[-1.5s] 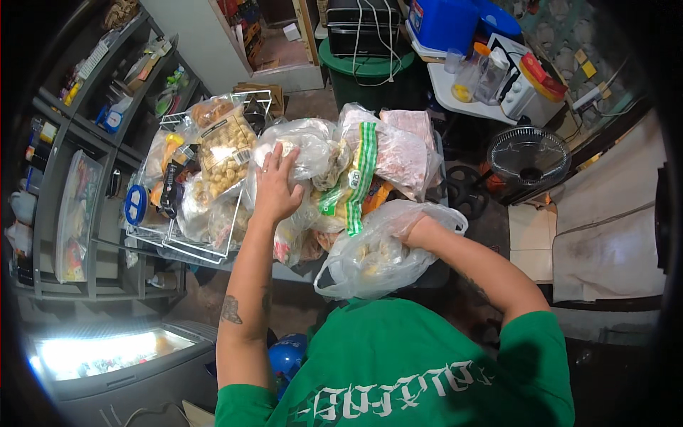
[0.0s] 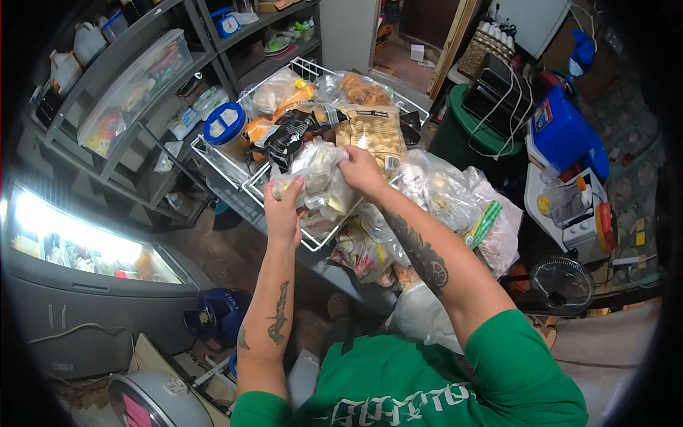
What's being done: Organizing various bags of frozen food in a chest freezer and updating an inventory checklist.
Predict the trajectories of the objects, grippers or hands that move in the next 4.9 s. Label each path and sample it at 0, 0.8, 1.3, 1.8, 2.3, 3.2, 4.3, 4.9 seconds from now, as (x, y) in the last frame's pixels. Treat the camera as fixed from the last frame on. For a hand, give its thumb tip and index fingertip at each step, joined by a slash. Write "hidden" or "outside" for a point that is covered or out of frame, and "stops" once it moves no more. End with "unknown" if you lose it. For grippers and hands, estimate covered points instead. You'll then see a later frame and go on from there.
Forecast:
translucent white carrier bag: (425, 315) (425, 315) (425, 315) (428, 317) (423, 309) (509, 342) (452, 312) (456, 325)
crumpled clear bag of dumplings: (313, 173) (318, 176) (338, 184) (362, 212) stops
small clear bag of dumplings: hidden hidden hidden hidden hidden (465, 287) (389, 195) (389, 195)
left hand: (296, 178)/(288, 176) (341, 199)/(326, 166) (344, 212)/(327, 172) (408, 326)/(407, 322) (411, 315)/(429, 297) (426, 286)/(422, 248) (451, 310)/(482, 271) (432, 302)/(460, 267)
right hand: (337, 160)/(335, 156) (316, 169)/(316, 149) (488, 351)/(479, 339) (450, 360)/(441, 352) (450, 307)/(449, 298) (504, 294)/(508, 275) (446, 295)/(441, 285) (446, 369)/(441, 356)

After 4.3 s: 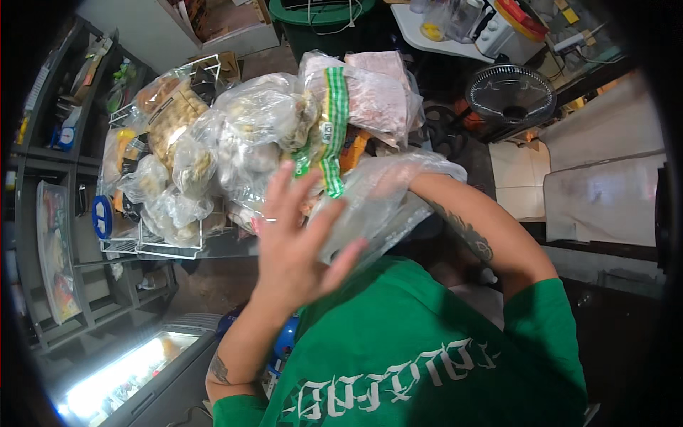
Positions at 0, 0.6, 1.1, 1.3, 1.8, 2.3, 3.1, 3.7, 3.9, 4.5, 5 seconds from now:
translucent white carrier bag: (384, 208) (384, 226) (366, 229) (353, 236) (375, 221) (371, 225) (372, 217) (379, 211) (374, 211) (376, 215) (372, 225)
left hand: (333, 229)/(311, 173) (312, 232)/(313, 176) (298, 256)/(296, 212) (282, 264)/(277, 228) (271, 267)/(276, 244) (302, 263)/(281, 219) (231, 293)/(269, 201) (271, 304)/(301, 205) (262, 305)/(292, 208) (263, 332)/(303, 217) (228, 334)/(280, 227)
right hand: (364, 195)/(357, 187) (422, 269)/(411, 256) (376, 239)/(364, 229) (369, 242)/(354, 223) (338, 284)/(328, 272) (372, 236)/(360, 228) (359, 204)/(352, 201) (371, 196)/(369, 182) (367, 197)/(373, 185) (375, 205)/(375, 193) (391, 235)/(386, 227)

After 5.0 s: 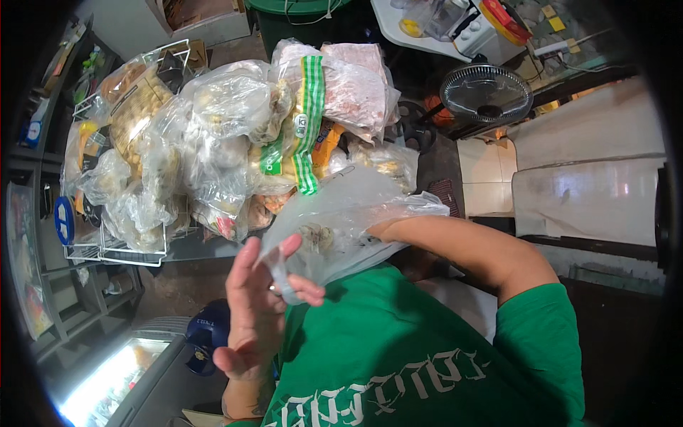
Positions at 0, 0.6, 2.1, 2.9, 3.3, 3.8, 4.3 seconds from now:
translucent white carrier bag: (347, 222) (343, 222) (329, 243) (356, 219) (335, 249) (337, 247) (349, 223)
clear bag of pale frozen food: (229, 101) (229, 101) (222, 104) (351, 243) hidden hidden hidden
small wrapped bundle of beige food: (272, 112) (272, 112) (272, 112) (272, 112) (267, 115) (374, 137) (357, 213)
left hand: (206, 361)/(251, 231) (199, 366)/(244, 224) (228, 356)/(249, 242) (209, 341)/(250, 210) (222, 346)/(258, 231) (199, 317)/(244, 214) (220, 321)/(275, 214)
right hand: (361, 230)/(356, 222) (319, 226)/(310, 221) (243, 120)/(222, 84) (364, 259)/(360, 234) (268, 145)/(262, 93) (431, 101)/(331, 105) (352, 229)/(355, 204)

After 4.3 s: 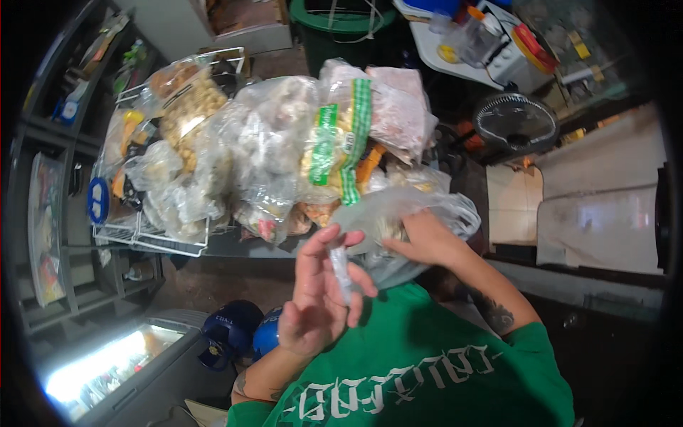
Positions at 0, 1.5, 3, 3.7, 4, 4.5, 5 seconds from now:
translucent white carrier bag: (395, 233) (385, 239) (385, 237) (313, 271) (305, 272) (322, 272) (349, 255)
crumpled clear bag of dumplings: (179, 205) (179, 205) (179, 205) (179, 205) (189, 206) (190, 187) (386, 207)
small knotted clear food bag: (155, 167) (155, 167) (374, 242) hidden hidden hidden hidden
left hand: (276, 306)/(328, 221) (277, 279)/(324, 221) (252, 280)/(322, 222) (312, 296)/(329, 257) (325, 297)/(325, 253) (326, 286)/(327, 247) (241, 277)/(274, 213)
right hand: (386, 243)/(390, 221) (414, 246)/(403, 237) (369, 265)/(359, 230) (207, 208)/(153, 201) (214, 192)/(184, 199) (205, 155)/(194, 151) (425, 165)/(404, 155)

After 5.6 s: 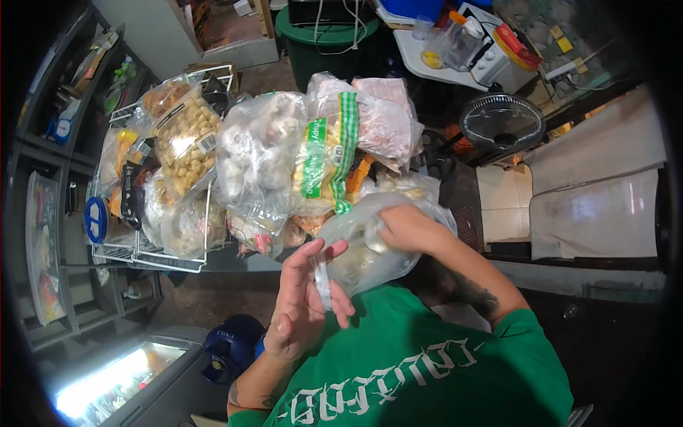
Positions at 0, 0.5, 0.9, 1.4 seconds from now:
clear bag of brownish food: (195, 227) (195, 227) (192, 230) (206, 215)
left hand: (281, 323)/(317, 237) (293, 302)/(285, 252) (194, 238)/(162, 226) (185, 227)/(150, 217)
right hand: (387, 232)/(390, 220) (445, 251)/(448, 241) (474, 228)/(470, 207) (451, 243)/(456, 220)

